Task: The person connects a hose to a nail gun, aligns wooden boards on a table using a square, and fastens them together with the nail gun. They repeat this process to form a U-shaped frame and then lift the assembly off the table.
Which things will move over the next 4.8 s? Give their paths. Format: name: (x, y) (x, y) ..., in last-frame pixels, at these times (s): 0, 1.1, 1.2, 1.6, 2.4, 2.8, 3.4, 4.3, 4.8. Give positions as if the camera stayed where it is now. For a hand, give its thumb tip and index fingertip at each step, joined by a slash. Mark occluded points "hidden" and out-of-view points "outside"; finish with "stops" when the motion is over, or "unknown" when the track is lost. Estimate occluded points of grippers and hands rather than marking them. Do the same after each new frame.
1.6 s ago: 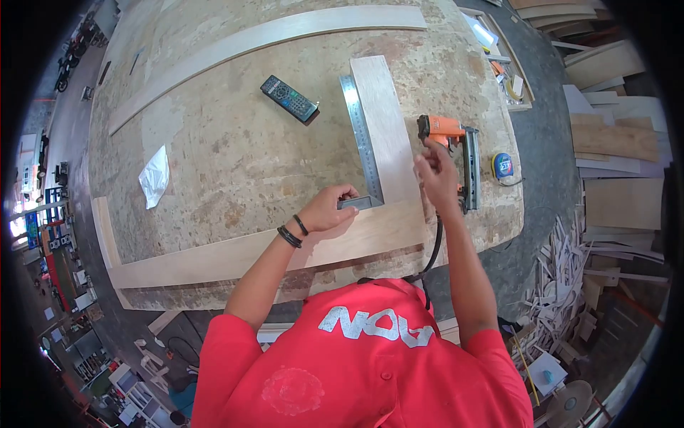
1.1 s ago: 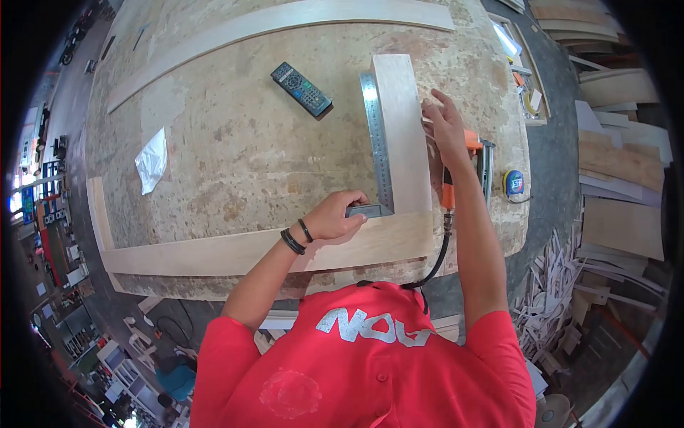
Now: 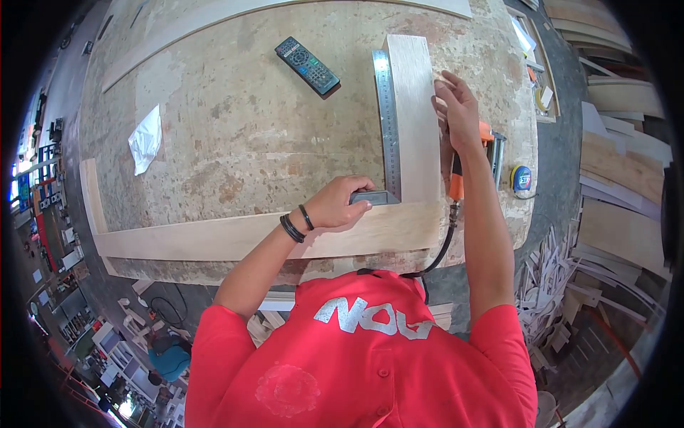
right hand: (437, 84)/(442, 74) (439, 84)/(443, 76) (439, 85)/(443, 77) (439, 86)/(443, 74) (432, 85)/(440, 71) (434, 87)/(446, 72) (444, 95)/(453, 78) (422, 252)/(434, 203) (424, 252)/(433, 204)

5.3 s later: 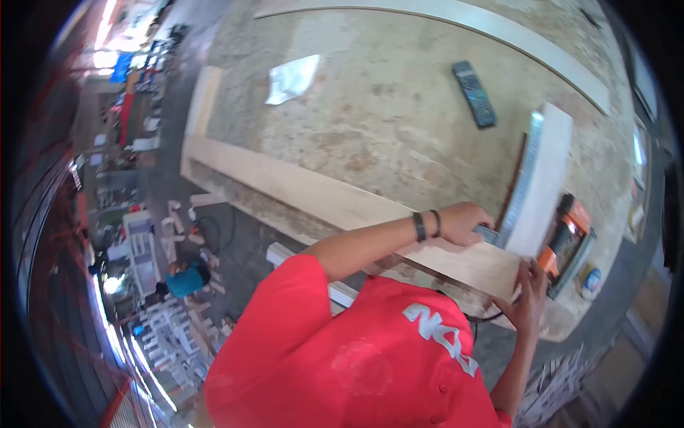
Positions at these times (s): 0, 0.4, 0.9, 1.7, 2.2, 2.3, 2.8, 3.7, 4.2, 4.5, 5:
long wooden board: (337, 200) (392, 220) (393, 223) (393, 220) (392, 215) (391, 215) (393, 217) (413, 232) (410, 231) (388, 219) (382, 213)
right hand: (497, 300)/(524, 261) (501, 301)/(530, 263) (501, 300)/(530, 262) (501, 302)/(534, 265) (499, 297)/(537, 257) (499, 298)/(537, 256) (500, 296)/(537, 257) (505, 298)/(540, 262) (506, 300)/(535, 259) (503, 297)/(540, 258) (498, 296)/(535, 257)

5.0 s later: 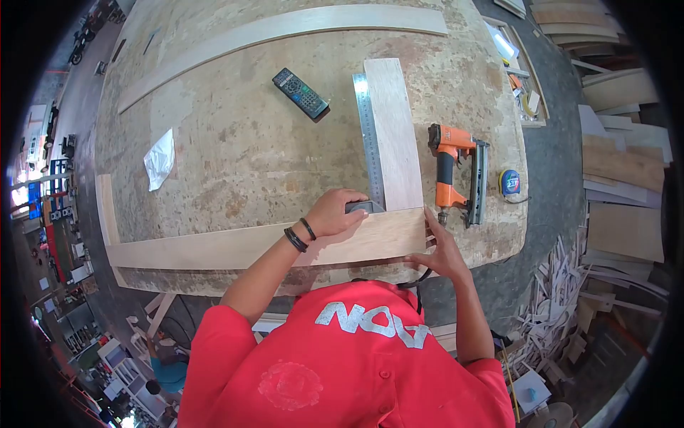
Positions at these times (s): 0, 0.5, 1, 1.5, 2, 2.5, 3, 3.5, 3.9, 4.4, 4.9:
orange pneumatic nail gun with hose: (456, 165) (456, 165) (456, 157) (503, 196) (505, 267) (450, 283) (448, 274) (448, 272) (448, 275) (450, 271) (451, 241)
steel try square: (370, 150) (371, 151) (371, 149) (373, 155) (375, 163) (375, 168) (374, 162) stops
right hand: (411, 260)/(426, 206) (410, 260)/(427, 207) (442, 177)/(462, 158) (496, 206)/(514, 193) (501, 297)/(504, 289) (440, 315)/(451, 302) (435, 299)/(448, 293) (434, 297)/(450, 292) (435, 302)/(448, 293) (436, 297)/(451, 292) (432, 262)/(445, 263)

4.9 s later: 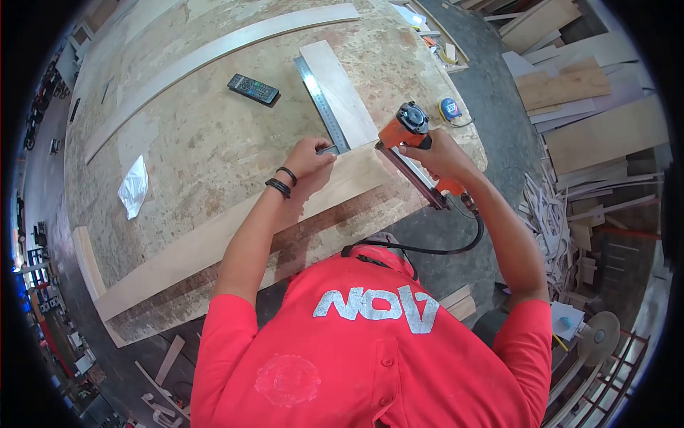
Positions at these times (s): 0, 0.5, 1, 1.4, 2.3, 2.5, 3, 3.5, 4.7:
orange pneumatic nail gun with hose: (414, 147) (412, 145) (413, 145) (424, 163) (409, 185) (411, 181) (402, 161) (396, 157) (412, 147)
steel try square: (324, 110) (324, 110) (324, 110) (312, 110) (304, 118) stops
left hand: (332, 157)/(329, 149) (333, 158)/(329, 152) (332, 157)/(329, 150) (325, 152)/(320, 147) (315, 155)/(310, 149) stops
right hand: (402, 152)/(415, 157) (399, 150)/(409, 147) (398, 147)/(413, 152) (412, 172)/(425, 174) (397, 196)/(412, 191) (399, 195)/(414, 192) (394, 170)/(411, 177) (386, 165)/(402, 170) (396, 150)/(411, 159)

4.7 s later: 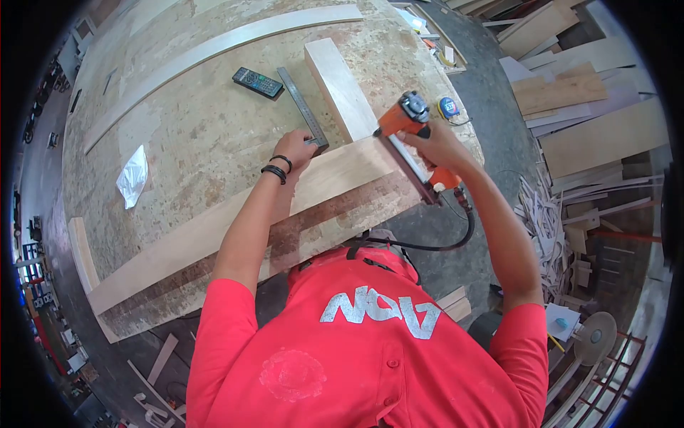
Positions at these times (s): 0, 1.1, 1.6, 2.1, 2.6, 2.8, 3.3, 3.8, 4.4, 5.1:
orange pneumatic nail gun with hose: (413, 139) (398, 111) (398, 111) (398, 111) (398, 111) (398, 111) (398, 111) (398, 111) (393, 106) (421, 129)
left hand: (313, 147)/(310, 142) (355, 227)/(356, 225) (315, 290)/(316, 286) (311, 321)/(311, 317) (347, 323)/(346, 319) (355, 319)/(353, 315) (355, 323)/(354, 320) (313, 353)/(312, 349) (265, 360)/(263, 357) (248, 360)/(249, 358)
right hand: (399, 138)/(412, 149) (392, 143)/(390, 133) (393, 176)/(394, 159) (394, 179)/(390, 170) (400, 177)/(394, 169) (397, 173)/(391, 151) (397, 171)/(390, 156) (413, 154)/(415, 142) (386, 137)/(388, 111) (410, 151)/(424, 133)

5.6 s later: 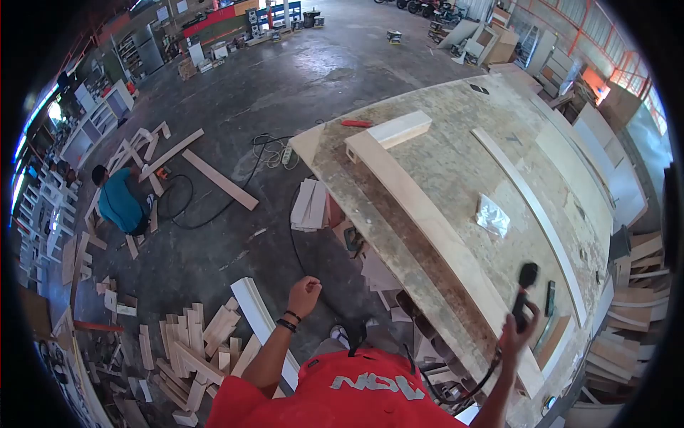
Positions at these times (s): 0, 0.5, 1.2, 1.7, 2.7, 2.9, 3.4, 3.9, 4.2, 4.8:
orange pneumatic nail gun with hose: (524, 300) (337, 184) (324, 151) (321, 143) stops
long wooden board: (447, 244) (447, 244) (447, 244) (447, 244) (415, 173) (413, 166) (412, 164) (415, 170) (415, 167) (422, 187)
left hand: (319, 287)/(317, 285) (270, 273)/(269, 272) (219, 206)/(219, 206) (255, 164)/(256, 164) (362, 134)/(366, 131) stops
right hand: (510, 318)/(527, 302) (333, 191)/(339, 174) (306, 152)/(309, 140) (310, 154)/(315, 137) (367, 158)/(381, 138) (367, 157)/(380, 137) (367, 155)/(381, 136) (392, 120)/(412, 117) stops

